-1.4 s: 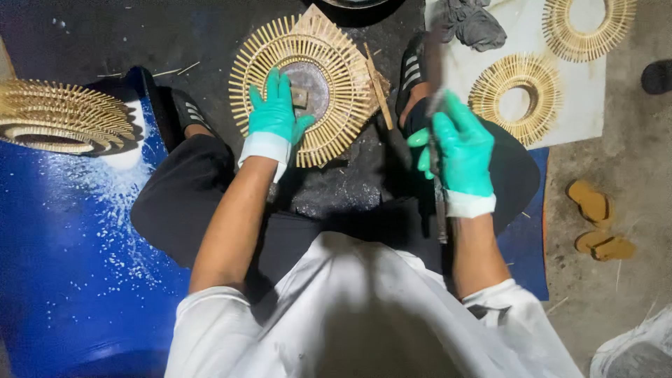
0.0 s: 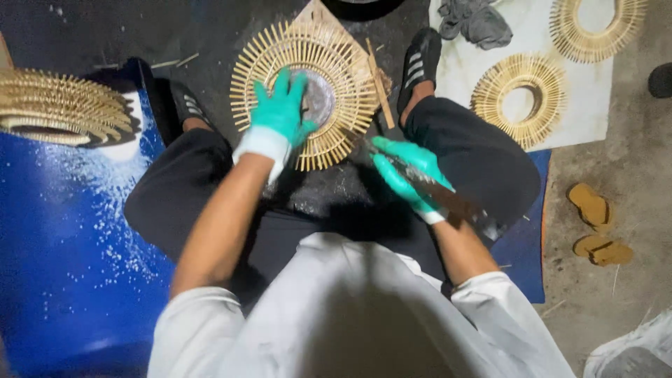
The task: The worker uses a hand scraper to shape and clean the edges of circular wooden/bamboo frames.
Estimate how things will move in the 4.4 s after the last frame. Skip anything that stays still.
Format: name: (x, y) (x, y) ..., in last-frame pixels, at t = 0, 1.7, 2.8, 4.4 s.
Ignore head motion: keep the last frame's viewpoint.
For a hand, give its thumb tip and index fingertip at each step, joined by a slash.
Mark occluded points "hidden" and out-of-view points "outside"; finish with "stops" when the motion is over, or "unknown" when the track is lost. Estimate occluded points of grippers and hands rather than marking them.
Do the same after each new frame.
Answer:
circular spoked bamboo frame: (306, 96) (321, 98) (314, 109) (312, 93)
round brown mold disc with square block: (308, 99) (320, 101) (320, 114) (313, 99)
long dark metal scraper blade: (428, 189) (347, 11) stops
left hand: (316, 132)/(304, 74) (261, 101)/(257, 88) (309, 79)/(292, 79) (274, 83)/(268, 65)
right hand: (380, 155)/(380, 137) (393, 97)/(383, 97) (335, 82)/(355, 97) outside

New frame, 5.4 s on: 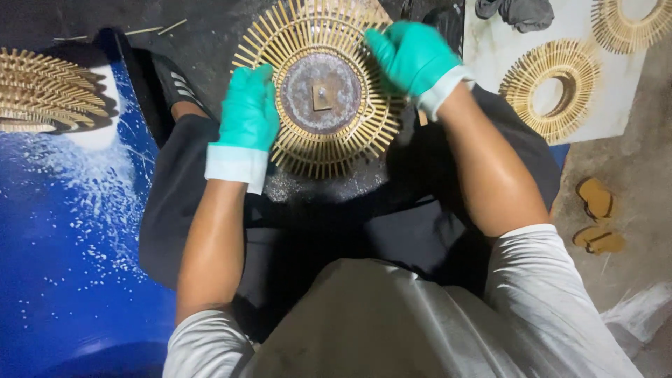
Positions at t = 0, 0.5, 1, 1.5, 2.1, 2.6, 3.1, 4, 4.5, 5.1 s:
circular spoked bamboo frame: (319, 89) (319, 91) (323, 97) (322, 94) (329, 97) (333, 89) (301, 85) (311, 94) (311, 83) (305, 70)
round brown mold disc with square block: (320, 93) (320, 97) (329, 100) (324, 98) (321, 106) (321, 106) (321, 106) (317, 99) (322, 91) (312, 76)
left hand: (266, 88)/(270, 69) (277, 86)/(270, 72) (299, 84)/(295, 58) (322, 106)/(280, 62) (319, 143)/(300, 103) (284, 160)/(303, 132) (241, 126)/(228, 104) (321, 131)/(289, 70) (325, 119)/(310, 51) (312, 81)/(291, 55)
right hand: (369, 40)/(389, 54) (357, 59)/(383, 83) (340, 56)/(361, 66) (340, 57)/(364, 64) (374, 39)/(392, 41) (430, 20)/(442, 20) (363, 78)/(364, 67) (372, 78)/(400, 68) (455, 30)/(473, 22) (450, 26)/(466, 14)

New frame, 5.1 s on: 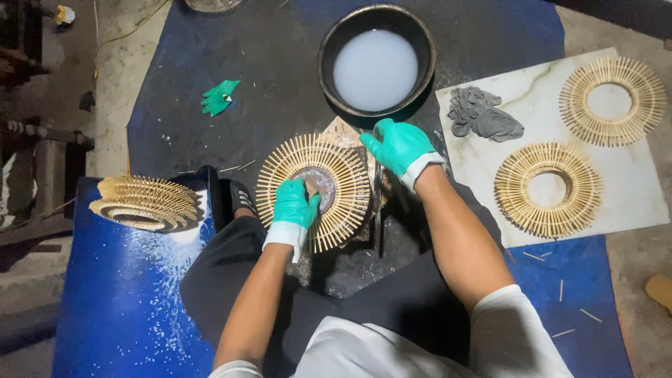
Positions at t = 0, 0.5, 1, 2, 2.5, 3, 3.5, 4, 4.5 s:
circular spoked bamboo frame: (313, 191) (307, 188) (282, 191) (333, 210) (331, 214) (325, 210) (323, 214) (341, 228) (339, 224)
round brown mold disc with square block: (313, 190) (301, 187) (317, 192) (331, 211) (328, 214) (324, 208) (322, 213) (337, 225) (334, 224)
left hand: (318, 198)/(303, 184) (302, 191)/(291, 181) (262, 190)/(277, 176) (283, 223)/(286, 219) (285, 227)/(284, 226) (332, 227)/(302, 201) (324, 227)/(305, 207) (338, 189)/(329, 184) (325, 192)/(314, 184)
right hand: (365, 139)/(381, 135) (365, 142)/(380, 137) (362, 134)/(351, 133) (374, 176)/(377, 184) (373, 180)/(375, 185) (394, 167)/(401, 174) (393, 202)/(399, 216) (345, 187)/(359, 191) (351, 176)/(364, 179)

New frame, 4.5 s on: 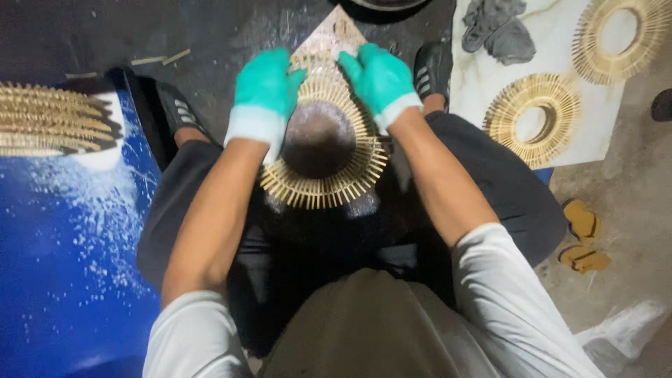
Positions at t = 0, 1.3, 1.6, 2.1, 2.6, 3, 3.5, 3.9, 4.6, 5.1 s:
circular spoked bamboo frame: (320, 134) (328, 140) (331, 140) (338, 140) (329, 149) (333, 148) (339, 150) (341, 143) (343, 139) (344, 136)
round brown mold disc with square block: (318, 140) (328, 145) (327, 142) (336, 141) (330, 152) (335, 151) (338, 152) (341, 146) (344, 141) (345, 138)
left hand: (303, 82)/(285, 64) (329, 135)/(299, 80) (308, 137)/(268, 93) (309, 139)/(254, 106) (327, 146)/(283, 97) (330, 148)/(285, 103) (341, 149)/(311, 89) (341, 145)/(301, 87) (341, 144)/(298, 86) (327, 142)/(269, 94)
right hand: (347, 62)/(363, 68) (338, 86)/(361, 83) (436, 86)/(440, 104) (393, 130)/(399, 136) (338, 94)/(358, 96) (339, 82)/(362, 81) (368, 108)/(389, 114) (378, 85)/(397, 90) (386, 90)/(404, 93) (403, 106)/(417, 109)

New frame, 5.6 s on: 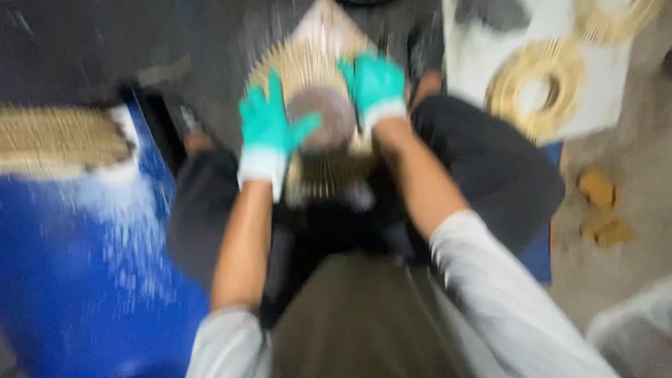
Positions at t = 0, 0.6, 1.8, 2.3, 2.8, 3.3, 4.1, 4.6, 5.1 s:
circular spoked bamboo frame: (313, 118) (308, 123) (304, 127) (302, 134) (303, 128) (308, 135) (295, 137) (296, 122) (299, 121)
round brown mold disc with square block: (319, 120) (311, 127) (301, 129) (302, 135) (305, 130) (317, 142) (293, 135) (298, 123) (301, 122)
long dark metal scraper blade: (380, 87) (380, 87) (382, 131) (441, 102) (418, 99) (415, 129) (410, 137) (398, 109) (400, 112)
thin flat bamboo stick: (391, 110) (391, 110) (391, 110) (391, 110) (391, 93) (383, 155) (381, 158) (391, 126) (397, 132)
left hand: (318, 136)/(271, 84) (321, 144)/(268, 93) (313, 152)/(281, 106) (308, 160)/(297, 111) (311, 164)/(310, 114) (331, 115)/(324, 99) (326, 150)/(296, 122) (318, 153)/(286, 103) (317, 154)/(300, 98)
right hand: (336, 80)/(358, 83) (350, 90)/(369, 91) (369, 137)/(369, 140) (409, 107)/(405, 110) (393, 111)/(391, 117) (406, 136)/(413, 130) (378, 136)/(382, 136) (383, 114)/(406, 107) (387, 120)/(407, 112)

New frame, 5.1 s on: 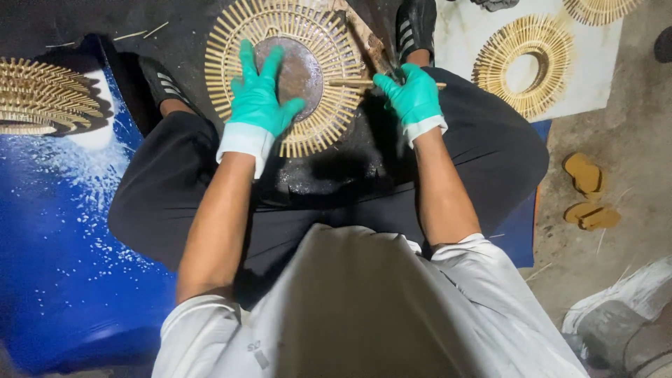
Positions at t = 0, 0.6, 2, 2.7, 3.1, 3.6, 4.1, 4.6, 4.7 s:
long dark metal scraper blade: (386, 58) (383, 55) (378, 134) (398, 115) (415, 56) (389, 56) (397, 109) (372, 156) (376, 158)
thin flat bamboo stick: (384, 84) (384, 73) (364, 153) (379, 137) (404, 77) (390, 75) (377, 121) (360, 159) (364, 166)
left hand: (303, 113)/(284, 50) (308, 114)/(296, 40) (314, 107)/(288, 41) (312, 113)/(287, 44) (317, 108)/(280, 40) (314, 117)/(298, 43) (315, 108)/(292, 35) stops
right hand: (377, 78)/(398, 71) (374, 68)/(392, 63) (371, 143)/(375, 122) (385, 128)/(401, 97) (390, 72)/(414, 61) (373, 73)/(402, 67) (391, 111)/(403, 87) (373, 149)/(374, 123) (372, 149)/(373, 123)

